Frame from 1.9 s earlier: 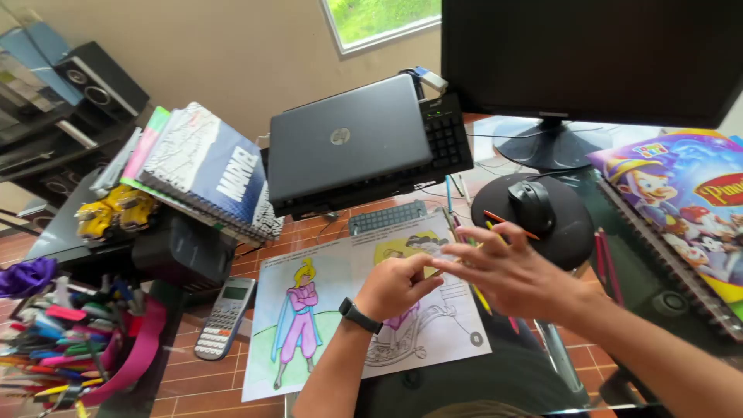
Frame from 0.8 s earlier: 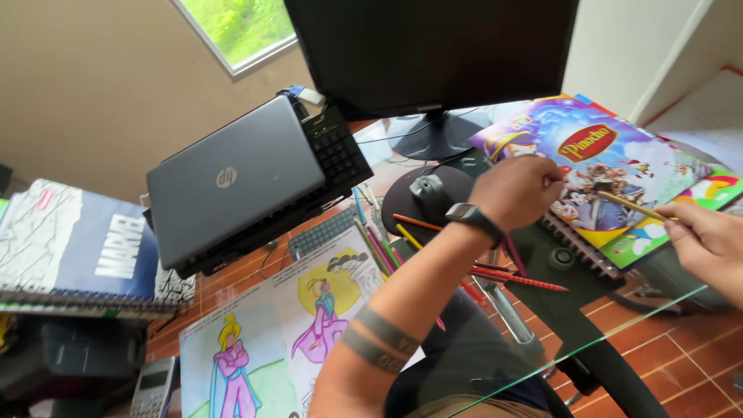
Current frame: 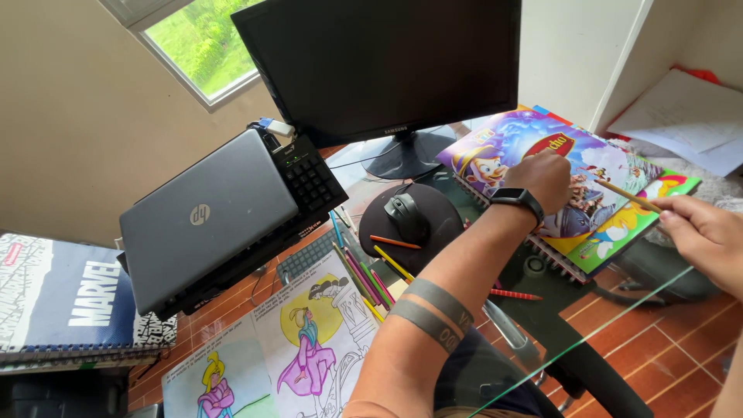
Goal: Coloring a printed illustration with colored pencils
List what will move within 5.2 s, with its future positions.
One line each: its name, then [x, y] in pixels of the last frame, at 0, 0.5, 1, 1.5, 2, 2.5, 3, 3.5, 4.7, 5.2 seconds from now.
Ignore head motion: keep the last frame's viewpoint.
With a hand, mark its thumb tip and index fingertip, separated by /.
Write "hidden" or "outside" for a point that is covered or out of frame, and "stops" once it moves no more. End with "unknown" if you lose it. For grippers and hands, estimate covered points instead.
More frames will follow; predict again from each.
golden-brown colored pencil: [633, 197] [625, 201] [620, 197] [618, 186] [592, 179] [553, 190] [410, 251] [309, 314] [299, 319] [315, 330]
small metal pencil sharpener: hidden hidden hidden hidden [558, 143] [524, 163] hidden hidden [262, 306] [270, 310]
left hand: [569, 185]/[561, 180] [550, 186]/[547, 175] [561, 186]/[550, 189] [572, 147]/[568, 158] [556, 144]/[564, 147] [526, 167]/[525, 169] [372, 246]/[382, 244] [261, 306]/[271, 296] [252, 305]/[267, 297] [267, 312]/[285, 308]
right hand: [664, 214]/[649, 206] [656, 216]/[645, 208] [650, 215]/[640, 205] [641, 206]/[638, 194] [613, 201]/[604, 184] [572, 218]/[565, 194] [442, 269]/[427, 251] [325, 325]/[310, 317] [311, 329]/[302, 336] [330, 329]/[331, 353]

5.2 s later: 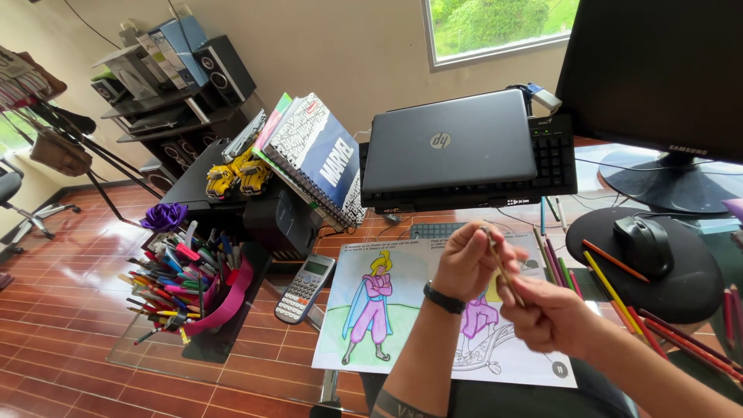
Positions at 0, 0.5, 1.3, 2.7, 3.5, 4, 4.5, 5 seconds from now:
golden-brown colored pencil: [504, 272] [510, 254] [513, 255] [513, 243] [510, 247] [505, 242] [500, 242] [503, 258]
small metal pencil sharpener: [485, 231] [498, 225] [500, 219] [493, 217] [485, 219] [480, 219] [475, 219] [482, 221]
left hand: [482, 231]/[499, 237] [493, 221]/[506, 225] [499, 224]/[513, 228] [495, 220]/[504, 221] [484, 221]/[494, 221] [472, 217]/[485, 215] [473, 222]/[485, 217] [477, 221]/[491, 223]
right hand: [516, 279]/[510, 298] [521, 264]/[509, 275] [518, 268]/[512, 282] [525, 264]/[517, 259] [524, 267]/[511, 241] [522, 257]/[506, 235] [520, 265]/[503, 238] [513, 267]/[500, 273]

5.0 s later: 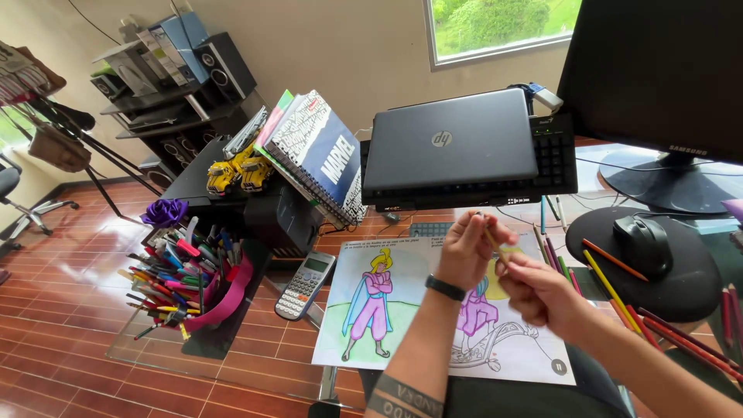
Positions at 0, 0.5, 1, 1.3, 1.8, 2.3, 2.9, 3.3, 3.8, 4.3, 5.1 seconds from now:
golden-brown colored pencil: [502, 253] [503, 238] [501, 255] [503, 239] [499, 267] [507, 243] [502, 249] [505, 251] [505, 242] [501, 268] [494, 251]
small metal pencil sharpener: [481, 216] [480, 211] [478, 210] [480, 212] [479, 224] [489, 212] [488, 211] [490, 218] [483, 216] [487, 228] [466, 206]
left hand: [476, 217]/[490, 219] [477, 214]/[489, 211] [473, 212]/[485, 210] [477, 214]/[489, 212] [476, 227]/[490, 236] [486, 216]/[498, 220] [484, 218]/[498, 219] [486, 221]/[500, 224] [480, 217]/[492, 215] [484, 233]/[498, 238] [458, 209]/[473, 204]
right hand: [511, 262]/[498, 268] [520, 259]/[511, 252] [511, 264]/[494, 246] [522, 262]/[505, 238] [510, 277]/[509, 288] [516, 263]/[512, 257] [513, 266]/[499, 261] [513, 264]/[501, 282] [516, 263]/[510, 252] [509, 278]/[509, 297] [505, 269]/[491, 277]

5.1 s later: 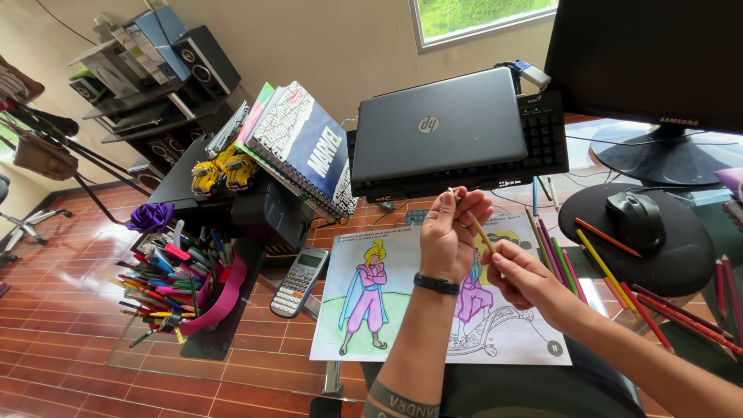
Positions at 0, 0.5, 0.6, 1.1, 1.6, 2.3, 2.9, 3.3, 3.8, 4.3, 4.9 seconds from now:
golden-brown colored pencil: [484, 238] [492, 225] [491, 224] [498, 226] [501, 251] [494, 245] [494, 228] [492, 225] [498, 241] [489, 227] [499, 245]
small metal pencil sharpener: [454, 194] [467, 198] [465, 197] [472, 201] [482, 209] [479, 205] [478, 196] [472, 195] [486, 203] [464, 201] [479, 205]
left hand: [446, 198]/[460, 191] [462, 202]/[475, 196] [458, 203]/[472, 194] [468, 202]/[483, 197] [479, 213]/[494, 214] [476, 211]/[492, 213] [479, 199]/[495, 202] [472, 198]/[486, 199] [479, 206]/[499, 211] [461, 204]/[472, 199] [474, 208]/[492, 211]
right hand: [496, 255]/[482, 264] [511, 248]/[501, 242] [511, 248]/[502, 240] [515, 246]/[504, 235] [512, 255]/[497, 268] [506, 251]/[501, 268] [501, 244]/[496, 257] [503, 245]/[499, 250] [508, 250]/[507, 268] [500, 245]/[495, 234] [509, 247]/[504, 264]

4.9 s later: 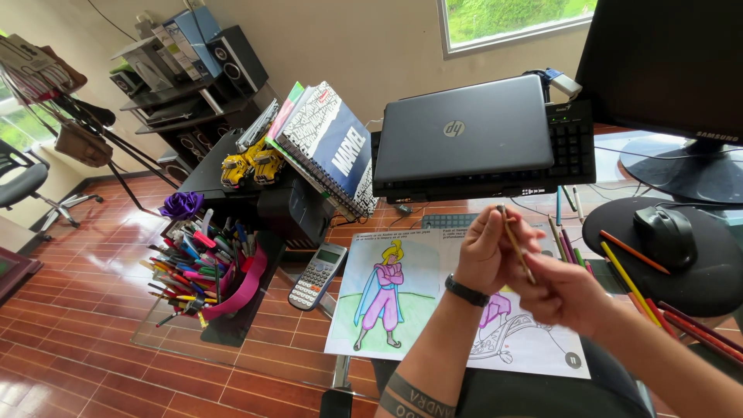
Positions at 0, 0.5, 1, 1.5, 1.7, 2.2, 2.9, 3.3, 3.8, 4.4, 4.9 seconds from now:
golden-brown colored pencil: [519, 252] [517, 237] [515, 233] [521, 240] [519, 262] [515, 230] [508, 238] [510, 235] [509, 230] [511, 229] [517, 232]
small metal pencil sharpener: [500, 210] [501, 207] [495, 205] [507, 209] [502, 221] [494, 209] [481, 198] [477, 197] [479, 200] [481, 201] [487, 205]
left hand: [495, 213]/[514, 217] [498, 209]/[514, 212] [494, 207]/[509, 209] [506, 215]/[524, 217] [497, 226]/[514, 233] [494, 211]/[508, 209] [474, 201]/[491, 200] [471, 201]/[487, 198] [473, 203]/[490, 201] [476, 206]/[493, 203] [483, 207]/[500, 202]
right hand: [529, 254]/[523, 272] [526, 249]/[517, 259] [527, 248]/[517, 256] [526, 251]/[526, 262] [531, 263]/[526, 287] [526, 252]/[527, 246] [520, 249]/[518, 265] [526, 251]/[509, 255] [534, 250]/[520, 231] [538, 248]/[522, 228] [538, 248]/[523, 225]

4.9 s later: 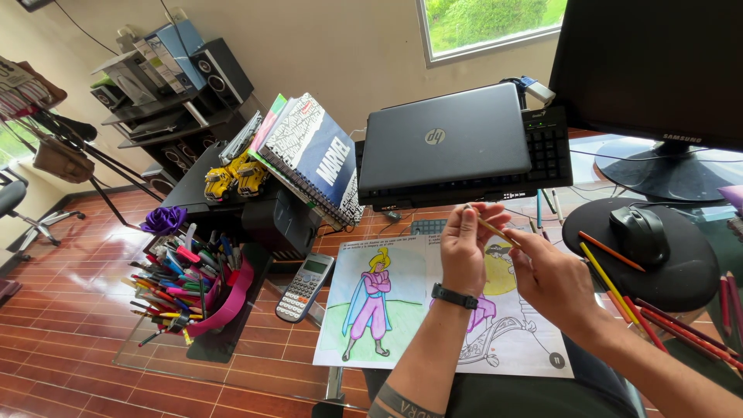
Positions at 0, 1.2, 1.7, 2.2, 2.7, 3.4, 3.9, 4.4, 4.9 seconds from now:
golden-brown colored pencil: [498, 233] [493, 271] [501, 234] [484, 224] [482, 259] [484, 244] [508, 225] [506, 250] [513, 233]
small metal pencil sharpener: [469, 208] [481, 230] [484, 208] [461, 199] [470, 219] [469, 212] [488, 206] [492, 221] [498, 210]
left hand: [465, 210]/[481, 205] [478, 236]/[497, 247] [487, 210]/[499, 210] [461, 203]/[475, 200] [467, 225]/[484, 237] [467, 212]/[485, 216] [490, 208]/[502, 210] [491, 228]/[509, 234] [502, 215]/[517, 216]
right hand: [519, 248]/[504, 227] [506, 277]/[503, 304] [509, 246]/[500, 259] [494, 241]/[490, 229] [492, 262]/[490, 287] [489, 244]/[485, 261] [522, 243]/[523, 242] [518, 260]/[520, 281] [517, 244]/[519, 259]

